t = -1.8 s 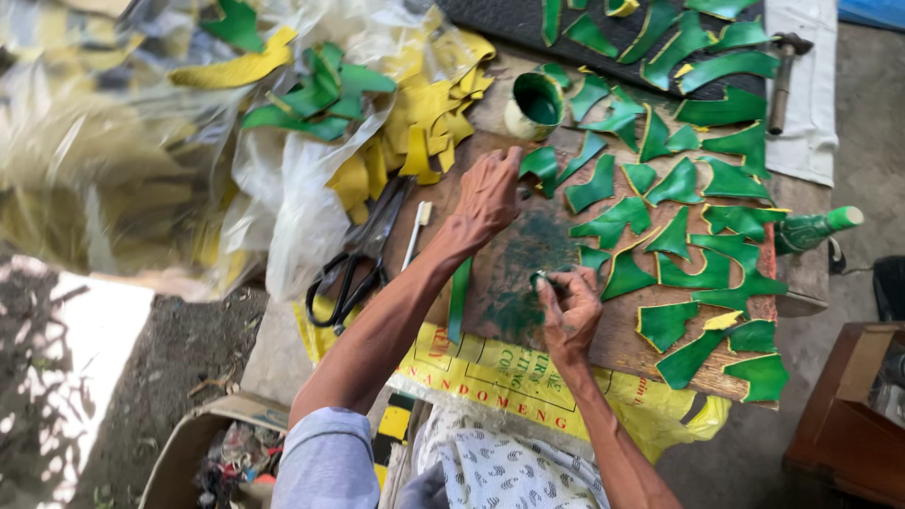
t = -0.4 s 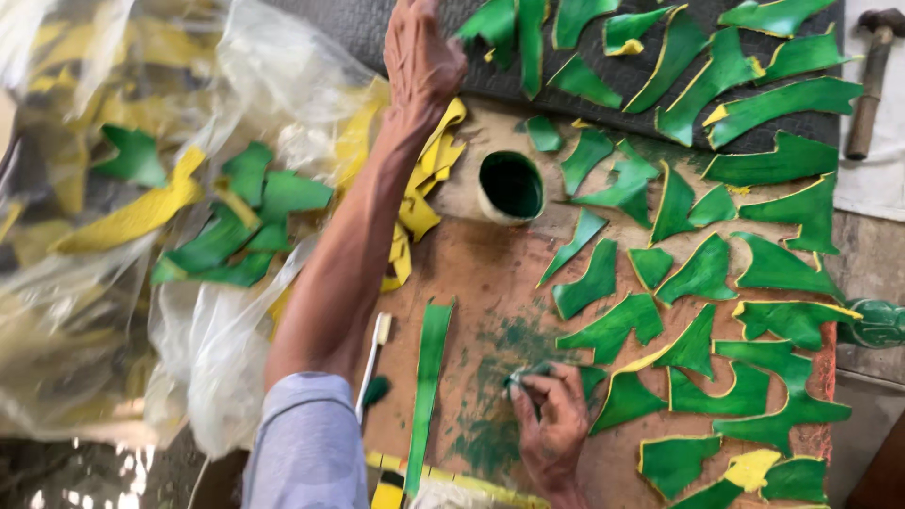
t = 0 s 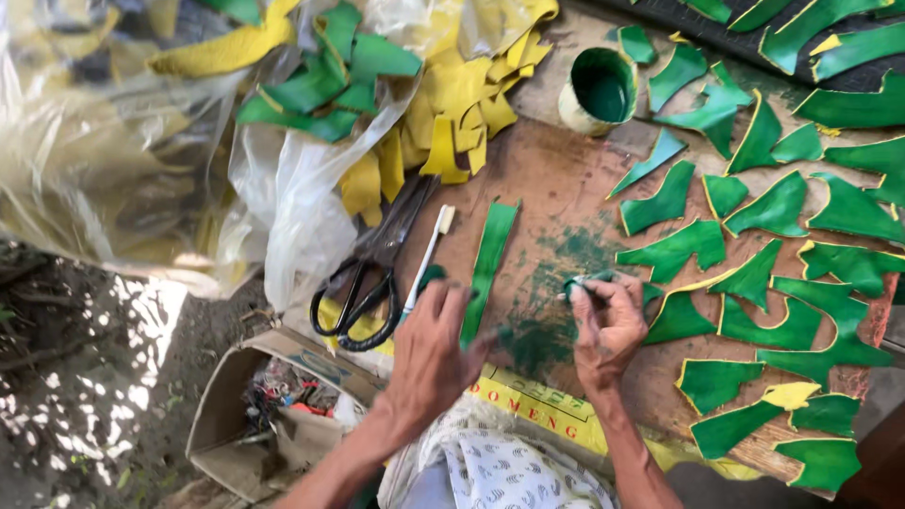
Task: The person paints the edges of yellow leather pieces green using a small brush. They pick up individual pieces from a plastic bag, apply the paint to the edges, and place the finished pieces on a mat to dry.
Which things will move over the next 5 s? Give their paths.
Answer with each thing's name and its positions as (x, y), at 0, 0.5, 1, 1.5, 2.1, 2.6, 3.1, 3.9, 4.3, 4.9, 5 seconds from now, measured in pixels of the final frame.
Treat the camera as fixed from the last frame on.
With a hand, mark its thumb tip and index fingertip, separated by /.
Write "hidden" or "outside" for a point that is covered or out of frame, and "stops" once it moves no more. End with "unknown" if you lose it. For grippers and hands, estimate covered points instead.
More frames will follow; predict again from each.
long green leather strip: (488, 266) (500, 266) (513, 273) (502, 269) (505, 269) (510, 245) (517, 230) (515, 229) (511, 228) (502, 230) (502, 231)
small green-stained paint dauber: (574, 288) (553, 285) (633, 112) (593, 95) (594, 89) (542, 164) (470, 309) (474, 299) (475, 302) (492, 257) (492, 257)
left hand: (492, 341)/(471, 292) (445, 344)/(436, 327) (452, 350)/(444, 334) (459, 359)/(451, 333) (457, 362)/(449, 343) (459, 342)/(456, 328) (450, 334)/(434, 313) (452, 338)/(426, 303) (453, 335)/(427, 302) (466, 333)/(438, 293) (467, 329)/(444, 295)
right hand: (577, 290)/(583, 287) (573, 287)/(565, 274) (634, 116)/(640, 101) (600, 104)/(595, 90) (605, 99)/(605, 88) (548, 180)/(554, 164) (473, 313)/(473, 302) (472, 304)/(475, 296) (476, 307)/(480, 298) (491, 261)/(496, 255) (490, 260)/(496, 253)

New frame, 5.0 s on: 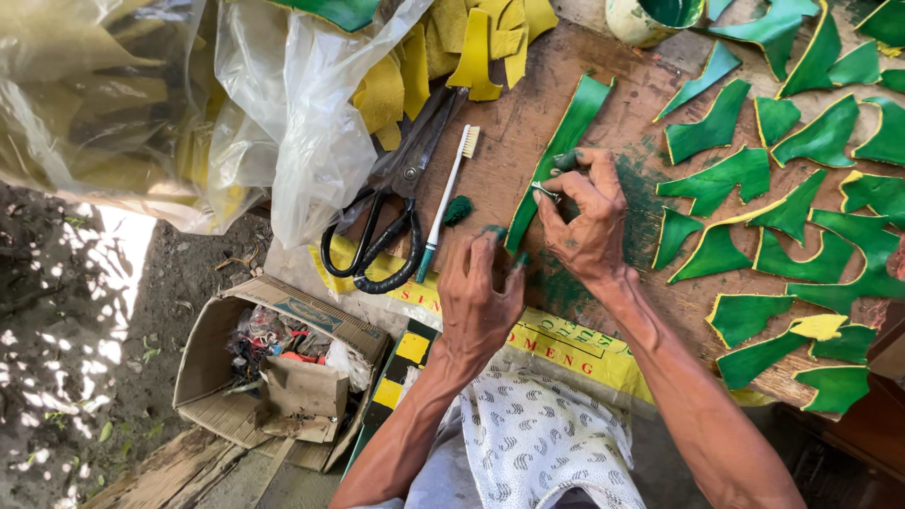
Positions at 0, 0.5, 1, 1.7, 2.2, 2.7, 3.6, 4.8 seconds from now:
long green leather strip: (557, 160) (560, 158) (550, 209) (558, 207) (554, 215) (556, 211) (559, 211) (567, 186)
small green-stained paint dauber: (543, 189) (519, 242) (544, 242) (519, 258) (529, 243) (527, 248) (521, 261) (512, 262)
left hand: (516, 268)/(497, 231) (505, 265)/(496, 229) (497, 306)/(487, 276) (502, 303)/(487, 277) (497, 306)/(490, 274) (498, 302)/(492, 270) (500, 303)/(492, 275) (499, 282)/(488, 244)
right hand: (540, 194)/(549, 186) (522, 252)/(528, 239) (544, 250)/(550, 240) (517, 264)/(528, 265) (523, 248)/(537, 248) (521, 255)/(534, 254) (528, 254)/(547, 260) (515, 270)/(523, 260)

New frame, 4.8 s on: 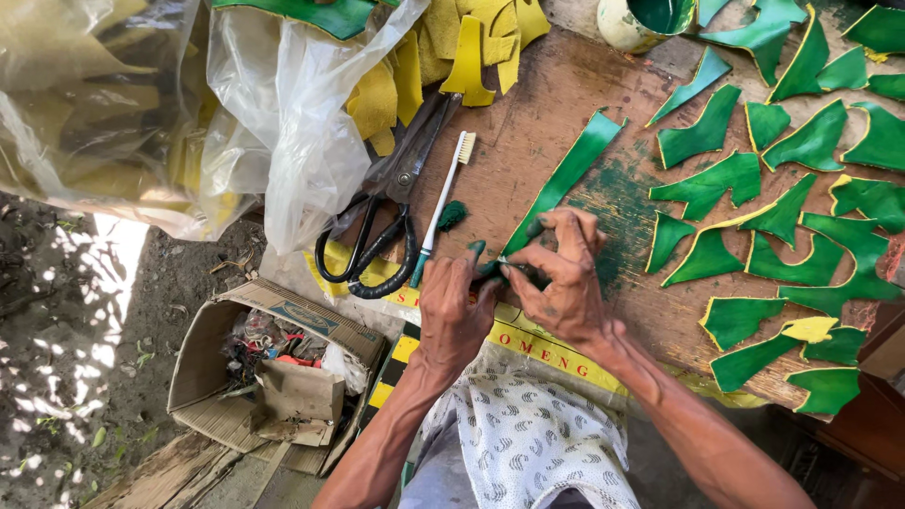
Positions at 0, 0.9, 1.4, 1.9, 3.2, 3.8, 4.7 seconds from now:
long green leather strip: (557, 185) (553, 188) (553, 188) (555, 184) (553, 179) (551, 183) (534, 212)
small green-stained paint dauber: (505, 263) (510, 259) (527, 238) (505, 257) (511, 252) (550, 186) (523, 260)
left hand: (493, 283)/(480, 245) (490, 286)/(474, 241) (493, 285)/(472, 239) (490, 286)/(473, 237) (490, 282)/(461, 232) (493, 285)/(461, 231) (498, 307)/(480, 270)
right hand: (508, 270)/(516, 260) (513, 278)/(515, 263) (519, 253)/(531, 247) (509, 264)/(515, 252) (510, 261)/(520, 258) (544, 184)/(560, 195) (523, 270)/(535, 259)

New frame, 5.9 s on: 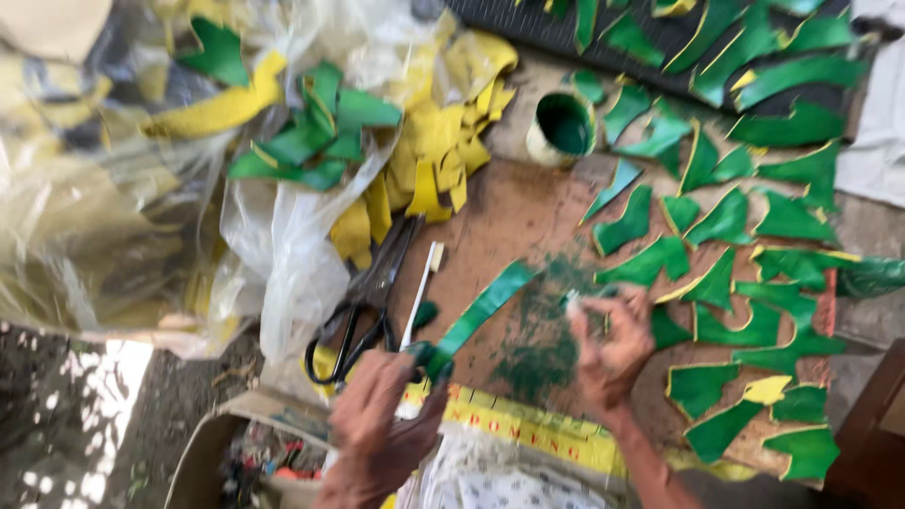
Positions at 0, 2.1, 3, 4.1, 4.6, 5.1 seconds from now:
long green leather strip: (477, 315) outside outside hidden hidden hidden
small green-stained paint dauber: (574, 301) (561, 264) (555, 279) (569, 378) (567, 378) (598, 350)
curved green leather piece with a spur: (296, 140) (296, 140) (326, 147) (565, 299) (565, 289) (574, 299)
left hand: (442, 373)/(421, 352) outside (278, 179)/(264, 141) (538, 313)/(554, 289) (542, 333)/(549, 276) (525, 315)/(535, 292)
right hand: (572, 311)/(582, 305) (563, 270)/(571, 261) (560, 281)/(569, 276) (576, 389)/(573, 374) (572, 392)/(571, 375) (603, 360)/(604, 347)

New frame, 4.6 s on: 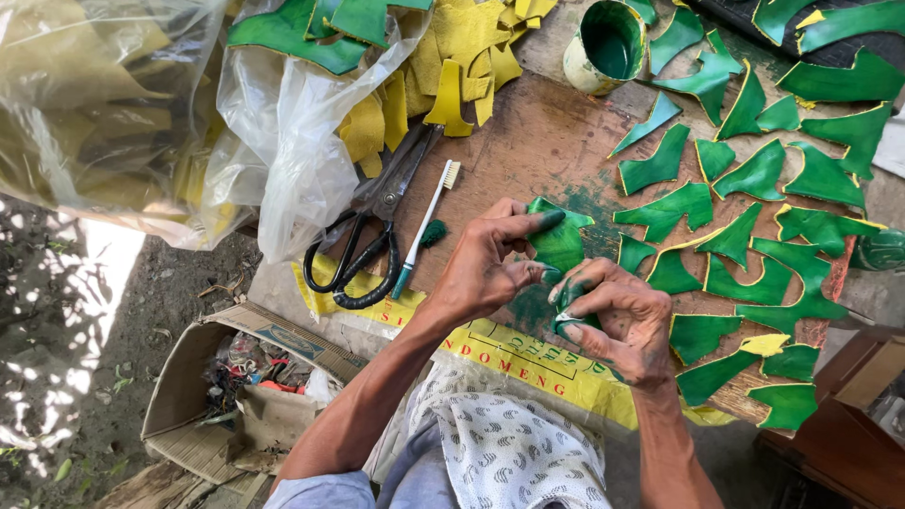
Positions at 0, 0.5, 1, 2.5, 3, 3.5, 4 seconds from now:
small green-stained paint dauber: (564, 320) (603, 293) (607, 200) (579, 196) (579, 213) (541, 247) (526, 258)
curved green leather piece with a spur: (560, 249) (562, 260) (568, 271) (531, 216) (542, 244) (543, 232) (544, 228)
left hand: (542, 276)/(560, 218) (528, 256)/(543, 232) (558, 281)/(564, 260) (486, 242)/(489, 224) (505, 291)/(503, 271) (507, 291)/(501, 253) (499, 299)/(488, 239)
right hand: (567, 333)/(568, 317) (606, 303)/(609, 290) (615, 205)/(618, 200) (582, 198)/(587, 192) (580, 214)/(586, 208) (547, 252)/(552, 242) (525, 263)/(532, 257)

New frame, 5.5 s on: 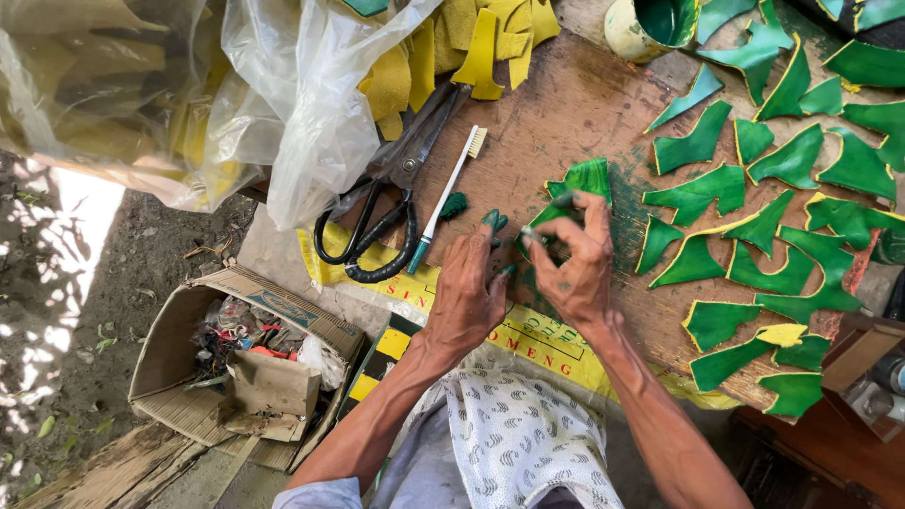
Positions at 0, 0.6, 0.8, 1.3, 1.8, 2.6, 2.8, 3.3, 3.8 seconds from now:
small green-stained paint dauber: (527, 233) (551, 221) (547, 235) (525, 240) (593, 192) (539, 242) (576, 222) (567, 238) (556, 234)
curved green leather piece with a spur: (568, 198) (558, 207) (557, 207) (558, 202) (558, 219) (538, 230) (538, 230) (535, 247) (536, 244)
left hand: (500, 278)/(489, 221) (526, 272)/(507, 215) (525, 272)/(504, 211) (527, 271)/(498, 213) (528, 273)/(503, 215) (514, 294)/(499, 242) (515, 295)/(502, 241) (517, 313)/(499, 255) (533, 292)/(524, 238)
right hand: (530, 237)/(543, 230) (546, 230)/(557, 223) (547, 239)/(557, 233) (542, 231)/(554, 230) (573, 205)/(588, 207) (543, 247)/(556, 243) (576, 227)/(591, 224) (569, 246)/(577, 234) (558, 243)/(566, 232)

